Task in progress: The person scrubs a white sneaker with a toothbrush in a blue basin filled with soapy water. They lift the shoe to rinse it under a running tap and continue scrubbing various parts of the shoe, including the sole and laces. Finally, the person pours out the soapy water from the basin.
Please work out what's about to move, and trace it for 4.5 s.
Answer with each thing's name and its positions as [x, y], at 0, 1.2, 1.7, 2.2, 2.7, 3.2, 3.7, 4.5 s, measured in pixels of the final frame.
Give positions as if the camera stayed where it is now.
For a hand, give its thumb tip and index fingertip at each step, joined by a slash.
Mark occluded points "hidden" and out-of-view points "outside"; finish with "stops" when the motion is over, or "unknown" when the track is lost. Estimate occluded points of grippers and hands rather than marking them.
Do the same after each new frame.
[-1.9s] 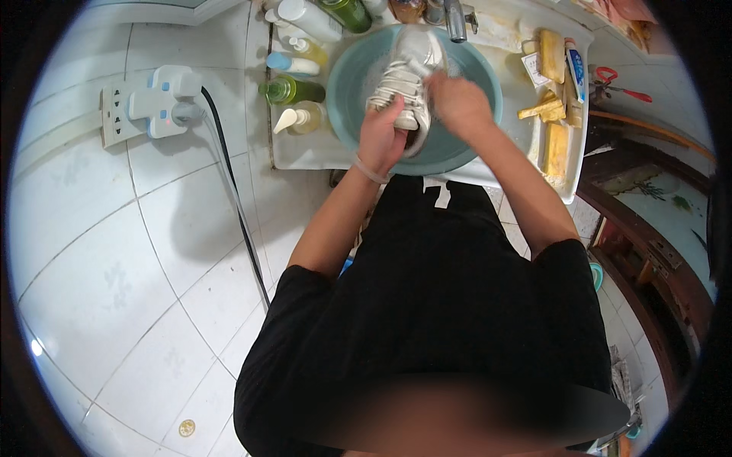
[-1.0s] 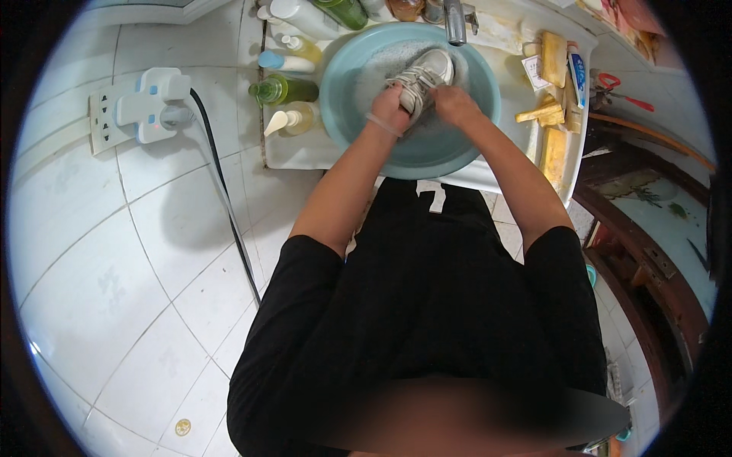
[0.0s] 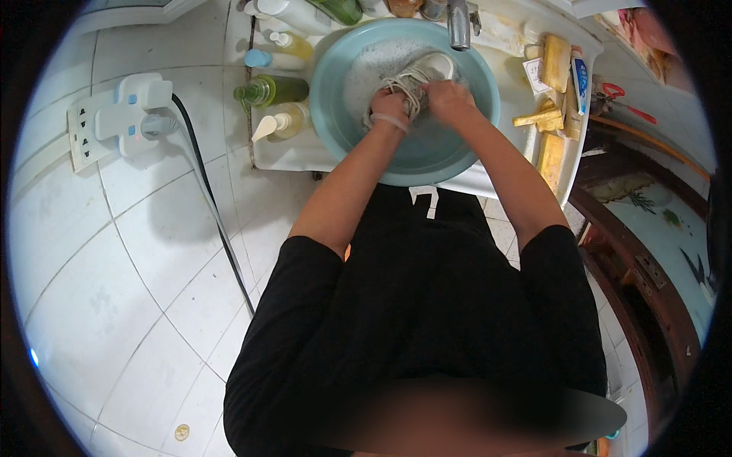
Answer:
white scrubbing brush: [428, 85] hidden [410, 101] [434, 86] [431, 86] [403, 105] [428, 89] [438, 78]
left hand: [402, 90]/[402, 79] [402, 96]/[408, 85] [390, 80]/[393, 74] [396, 82]/[398, 73] [393, 81]/[393, 69] [389, 77]/[393, 68] [397, 76]/[397, 69] [385, 72]/[391, 67]
right hand: [427, 90]/[432, 93] [419, 81]/[428, 88] [413, 107]/[421, 109] [429, 94]/[435, 97] [430, 93]/[437, 97] [406, 111]/[415, 116] [421, 99]/[428, 102] [434, 86]/[439, 94]

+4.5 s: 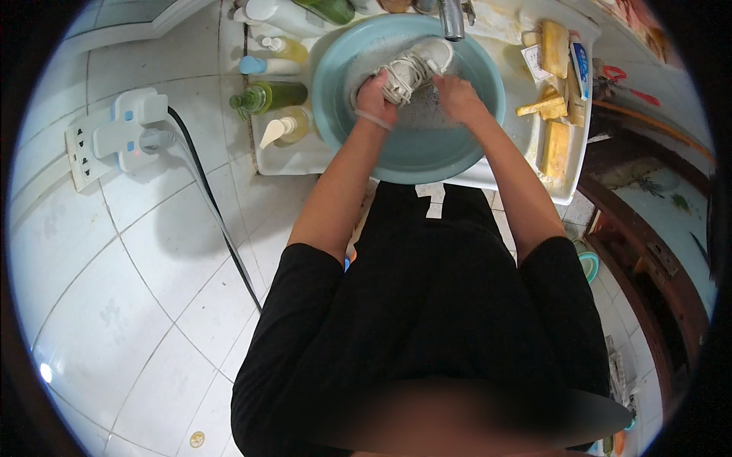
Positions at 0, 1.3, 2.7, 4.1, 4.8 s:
white sneaker: [408, 72] [395, 70] [412, 93] [400, 76] [391, 73]
white scrubbing brush: [437, 72] [437, 91] [442, 60] [409, 99] [422, 99]
left hand: [382, 69]/[389, 63] [392, 76]/[396, 74] [397, 112]/[389, 110] [373, 67]/[401, 68] [361, 66]/[392, 60]
right hand: [433, 81]/[439, 88] [435, 62]/[425, 62] [452, 68]/[451, 66] [423, 111]/[430, 107] [435, 109]/[437, 106]

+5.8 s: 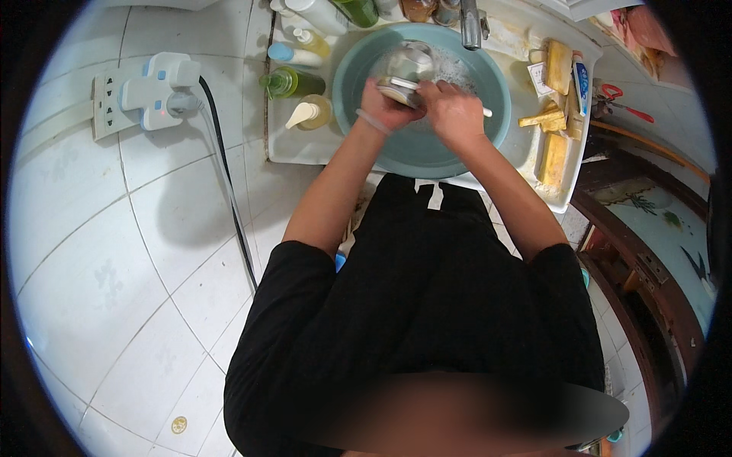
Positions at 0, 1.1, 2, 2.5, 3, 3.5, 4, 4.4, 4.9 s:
white sneaker: [404, 72] [396, 76] [406, 81] [423, 94] [412, 95] stops
white scrubbing brush: [414, 87] [427, 98] [449, 101] [441, 114] [433, 101] [438, 85] [431, 108] [436, 111] [427, 97]
left hand: [385, 74]/[414, 67] [381, 84]/[408, 81] [378, 85]/[414, 86] [407, 92]/[421, 94] [392, 90]/[408, 94] [396, 92]/[407, 98] [402, 102]/[403, 107] [401, 97]/[408, 103] [396, 95]/[407, 101]
right hand: [432, 97]/[426, 89] [441, 105]/[442, 103] [461, 111]/[460, 109] [456, 123]/[458, 121] [442, 108]/[444, 106] [448, 90]/[444, 88] [435, 111]/[437, 113] [447, 116]/[446, 114] [434, 71]/[437, 71]

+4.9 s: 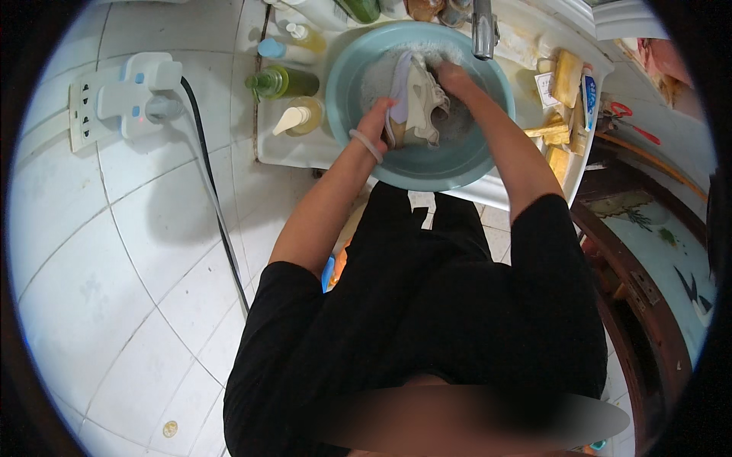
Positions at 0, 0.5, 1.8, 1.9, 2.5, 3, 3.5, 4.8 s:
white sneaker: [415, 101] [411, 102] [413, 98] [414, 98] [433, 98] [436, 98] [432, 95] [407, 88]
white scrubbing brush: [426, 101] [418, 87] [470, 137] [471, 136] [475, 134] [476, 135] [472, 141] hidden
yellow bottle with cream pump: [300, 117] [300, 117] [300, 117] [300, 117] [300, 117] [275, 123] stops
left hand: [393, 98]/[405, 104] [397, 101]/[404, 107] [391, 99]/[410, 96] [394, 99]/[413, 95] [344, 130]/[298, 129] [309, 110]/[272, 114] [307, 117]/[269, 125] [397, 91]/[400, 90]
right hand: [435, 73]/[438, 73] [429, 89]/[433, 88] [437, 93]/[438, 105] [441, 90]/[440, 103] [452, 110]/[456, 94] [454, 111]/[456, 98] [445, 119]/[456, 102] [421, 100]/[427, 103]

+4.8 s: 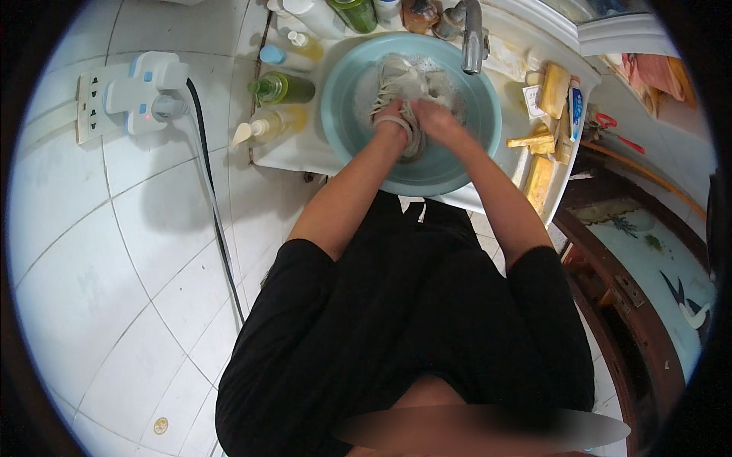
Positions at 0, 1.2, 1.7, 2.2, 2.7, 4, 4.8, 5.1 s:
white sneaker: [401, 97] [397, 111] [403, 109] [412, 117] [414, 111] [407, 82] [388, 113] [407, 115]
white scrubbing brush: hidden [432, 118] [437, 125] [473, 88] [430, 93] [459, 97] [418, 95] [438, 100]
left hand: [392, 99]/[395, 98] [384, 107]/[384, 113] [393, 109]/[394, 114] [404, 116]/[392, 114] [399, 107]/[400, 114] [392, 71]/[401, 73] [361, 101]/[373, 103] [379, 107]/[386, 110]
right hand: [414, 109]/[420, 113] [438, 135]/[442, 133] [428, 125]/[425, 116] [439, 77]/[438, 75] [439, 118]/[437, 111] [460, 110]/[465, 110] [421, 109]/[420, 110] [436, 106]/[440, 110]

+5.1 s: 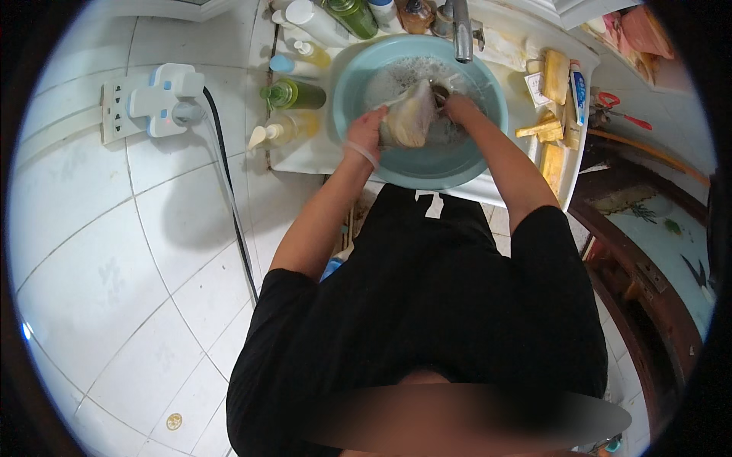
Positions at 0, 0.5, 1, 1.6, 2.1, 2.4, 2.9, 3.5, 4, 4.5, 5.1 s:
white sneaker: [411, 114] [437, 110] [400, 103] [373, 61] [457, 68] [447, 69] [406, 89] [400, 107] [416, 110] [411, 108] [404, 106]
white scrubbing brush: [441, 98] [436, 95] [424, 88] [393, 43] [433, 37] [449, 35] [470, 34] [496, 26] [483, 90] [474, 85] [465, 93]
left hand: [383, 109]/[390, 112] [436, 155]/[435, 139] [401, 147]/[402, 137] [386, 80]/[379, 61] [372, 80]/[407, 80] [383, 97]/[439, 98] [381, 149]/[408, 123] [378, 178]/[377, 127] [383, 188]/[372, 129] [380, 188]/[361, 127] [380, 192]/[346, 117]
right hand: [440, 104]/[445, 108] [447, 92]/[448, 104] [437, 130]/[420, 63] [457, 123]/outside [482, 116]/[461, 53] [482, 91]/[445, 58] [482, 50]/[478, 50] [513, 50]/[507, 33] [496, 102]/[502, 93] [505, 78]/[504, 72] [503, 81]/[494, 82]

